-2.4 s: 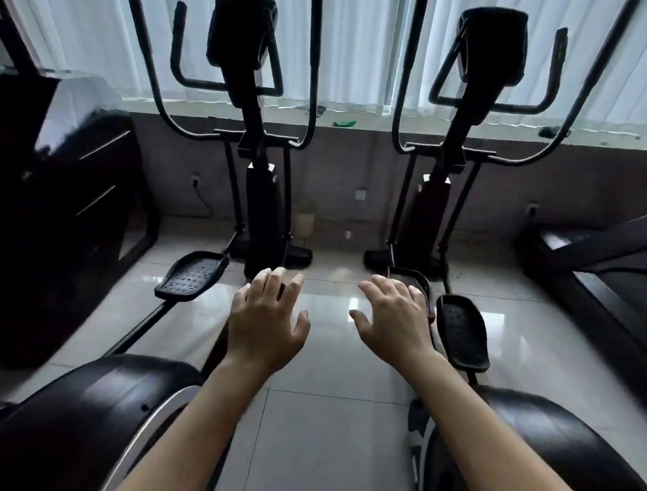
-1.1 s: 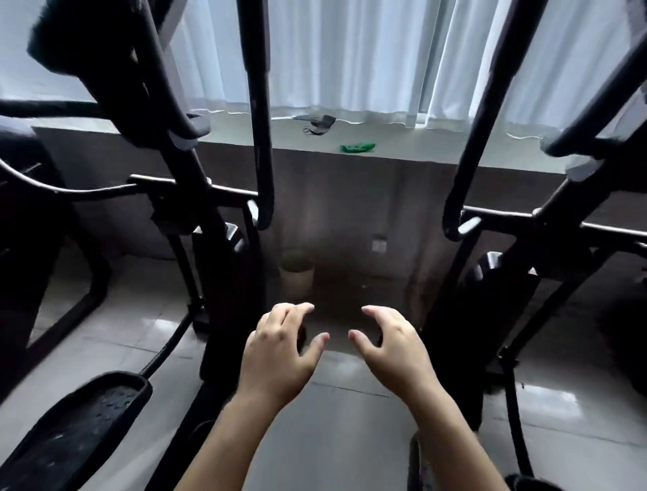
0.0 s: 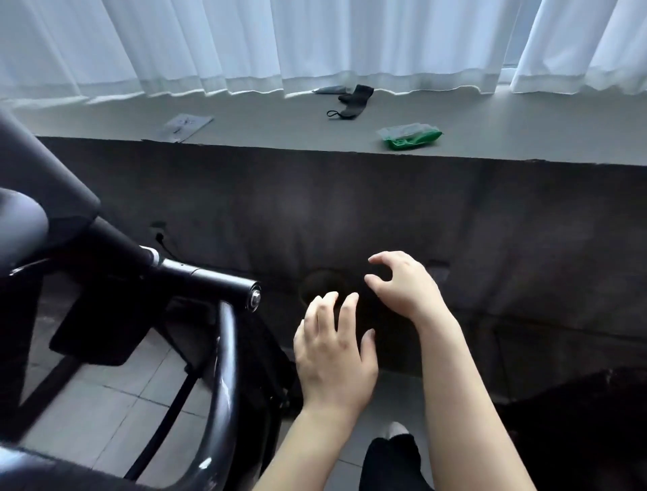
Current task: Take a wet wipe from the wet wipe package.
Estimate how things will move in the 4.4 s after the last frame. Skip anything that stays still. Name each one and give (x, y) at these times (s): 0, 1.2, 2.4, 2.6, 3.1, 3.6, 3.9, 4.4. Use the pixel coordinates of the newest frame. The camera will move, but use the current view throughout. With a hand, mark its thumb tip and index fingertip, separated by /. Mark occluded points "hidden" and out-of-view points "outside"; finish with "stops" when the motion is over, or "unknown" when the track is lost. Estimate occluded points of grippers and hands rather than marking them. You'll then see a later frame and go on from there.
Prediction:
white wet wipe: hidden hidden hidden hidden hidden (405, 126) (408, 114) (418, 97)
left hand: (367, 331)/(351, 300) (398, 147)/(384, 149) (403, 126)/(386, 126) (404, 128)/(387, 125) (408, 126)/(395, 139) (410, 135)/(395, 140) (409, 127)/(398, 130) (411, 121)/(405, 123)
right hand: (368, 273)/(369, 256) (403, 148)/(398, 145) (406, 122)/(409, 117) (408, 118)/(413, 115) (415, 120)/(415, 119) (410, 124)/(412, 126) (416, 108)/(417, 104) (423, 91)/(424, 92)

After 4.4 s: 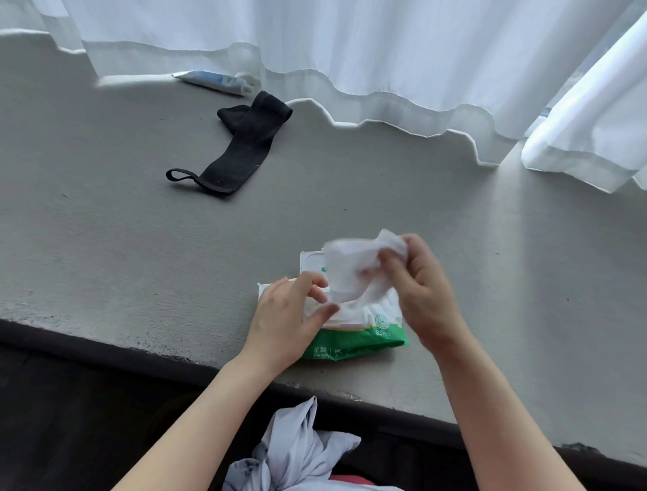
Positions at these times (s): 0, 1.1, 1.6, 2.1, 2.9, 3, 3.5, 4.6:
white wet wipe: (361, 265) (351, 290) (342, 291) (366, 287) (334, 300) (327, 298) (348, 283) (359, 278)
left hand: (337, 300)/(325, 288) (320, 289)/(315, 298) (315, 290)/(317, 288) (331, 314)/(323, 302) (289, 267)/(295, 267) (290, 270)/(295, 273) (331, 273)/(340, 268) (320, 315)/(319, 309)
right hand: (377, 251)/(377, 256) (351, 314)/(345, 298) (331, 311)/(329, 297) (396, 291)/(380, 260) (368, 294)/(369, 292) (339, 323)/(348, 293) (353, 280)/(355, 258) (392, 299)/(378, 284)

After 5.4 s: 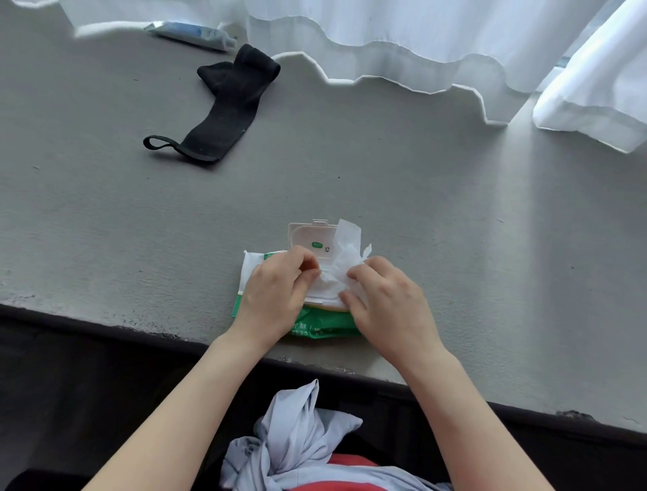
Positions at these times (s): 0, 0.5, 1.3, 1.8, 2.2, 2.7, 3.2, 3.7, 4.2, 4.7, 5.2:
green and white wet wipe package: (318, 301) (318, 303) (305, 307) (310, 305) (307, 303) (316, 304) (325, 299) (320, 301) (317, 302) (314, 304) (321, 301)
white wet wipe: (344, 260) (322, 252) (315, 258) (329, 273) (335, 277) (340, 273) (332, 263) (342, 266) (335, 269) (322, 271) (342, 266)
left hand: (317, 270)/(313, 271) (318, 269)/(310, 275) (308, 280)/(306, 255) (309, 265)/(312, 265) (286, 264)/(290, 267) (320, 286)/(321, 282) (321, 291)/(313, 282) (327, 262)/(313, 241) (315, 255)/(306, 252) (298, 251)/(301, 247) (322, 263)/(316, 271)
right hand: (348, 292)/(356, 288) (346, 285)/(336, 277) (325, 273)/(322, 273) (329, 259)/(321, 260) (340, 264)/(349, 264) (355, 240)/(357, 245) (334, 245)/(332, 255) (344, 237)/(342, 241) (335, 264)/(342, 249) (319, 266)/(318, 252) (348, 247)/(348, 242)

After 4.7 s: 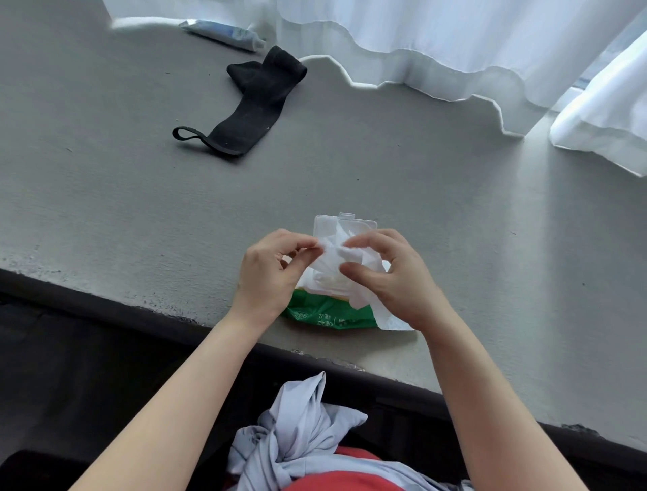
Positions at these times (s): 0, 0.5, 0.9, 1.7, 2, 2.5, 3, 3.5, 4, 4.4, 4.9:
green and white wet wipe package: (332, 298) (337, 296) (337, 297) (340, 298) (342, 313) (347, 306) (348, 302) (353, 308) (355, 308) stops
white wet wipe: (342, 266) (360, 263) (362, 261) (367, 259) (368, 270) (361, 261) (375, 246) (378, 252) (398, 252) (470, 220) (373, 272)
left hand: (319, 245)/(323, 242) (341, 260)/(334, 267) (348, 277)/(336, 247) (345, 257)/(336, 265) (345, 262)/(340, 244) (339, 257)/(334, 256) (356, 295)/(350, 261) (357, 280)/(356, 263) (358, 285)/(342, 275) (345, 282)/(332, 282) (335, 284)/(340, 288)
right hand: (339, 261)/(340, 247) (368, 245)/(368, 240) (367, 229)/(373, 232) (365, 243)/(363, 239) (363, 249)/(366, 247) (361, 239)/(360, 226) (371, 240)/(371, 230) (364, 250)/(373, 241) (419, 228)/(428, 224) (497, 204)/(512, 187) (391, 302)/(396, 267)

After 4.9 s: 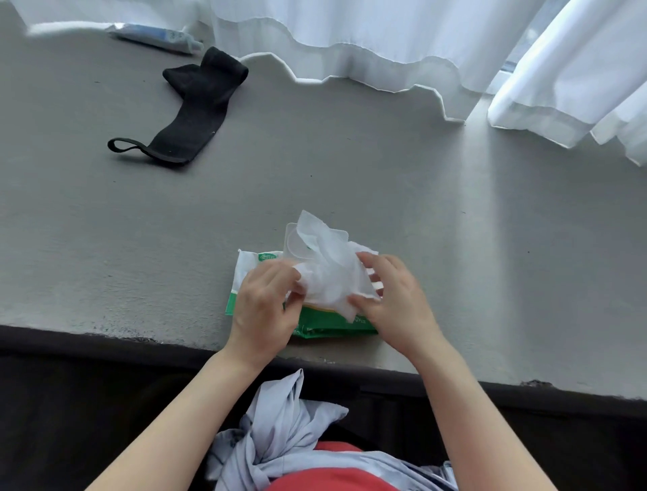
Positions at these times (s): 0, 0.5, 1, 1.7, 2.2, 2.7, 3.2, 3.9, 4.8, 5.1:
green and white wet wipe package: (313, 308) (307, 306) (318, 307) (318, 311) (322, 311) (326, 304) (329, 302) (338, 300) (339, 297) (337, 294)
white wet wipe: (331, 265) (312, 264) (324, 252) (328, 261) (340, 264) (356, 255) (358, 252) (370, 242) (371, 268) (389, 240)
left hand: (294, 281)/(298, 285) (308, 272)/(288, 266) (318, 291)/(317, 270) (305, 268)/(315, 262) (332, 276)/(325, 280) (345, 306)/(332, 286) (343, 300)/(325, 282) (345, 278)/(330, 283) (341, 267)/(326, 261) (331, 271)/(324, 268)
right hand: (352, 292)/(354, 257) (312, 289)/(314, 267) (336, 260)/(332, 253) (342, 278)/(344, 238) (357, 280)/(352, 267) (371, 256)/(376, 250) (380, 249)/(374, 242) (396, 220)/(392, 219) (364, 232)/(366, 241) (402, 193)/(403, 203)

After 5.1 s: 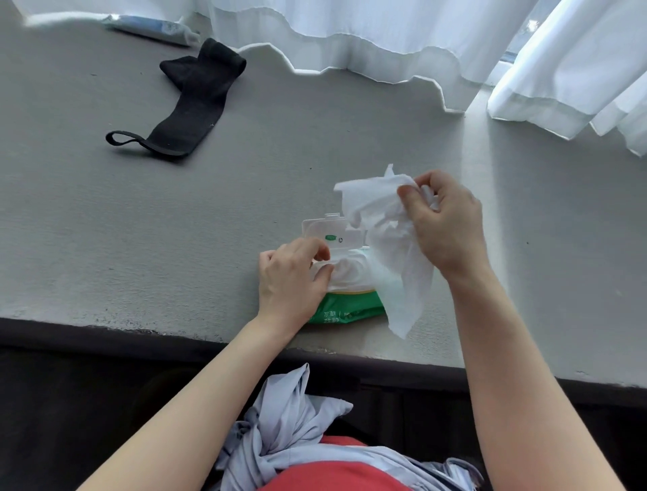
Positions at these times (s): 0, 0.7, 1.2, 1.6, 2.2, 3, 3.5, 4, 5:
green and white wet wipe package: (338, 285) (339, 285) (337, 268) (335, 258) (338, 270) (329, 278) (327, 292) stops
white wet wipe: (389, 231) (388, 266) (404, 264) (406, 254) (410, 261) (379, 205) (334, 249) (338, 264) (351, 244)
left hand: (332, 263)/(325, 259) (336, 268)/(333, 269) (356, 294)/(331, 269) (329, 264)/(327, 255) (338, 282)/(319, 197) (325, 276)/(325, 278) (295, 278)/(269, 227) (321, 290)/(321, 266) (314, 247)/(319, 213)
right hand: (402, 183)/(403, 193) (351, 229)/(348, 209) (349, 190)/(349, 191) (358, 183)/(358, 182) (377, 203)/(358, 205) (392, 181)/(380, 141) (362, 247)/(342, 218) (373, 278)/(339, 261) (412, 204)/(404, 210)

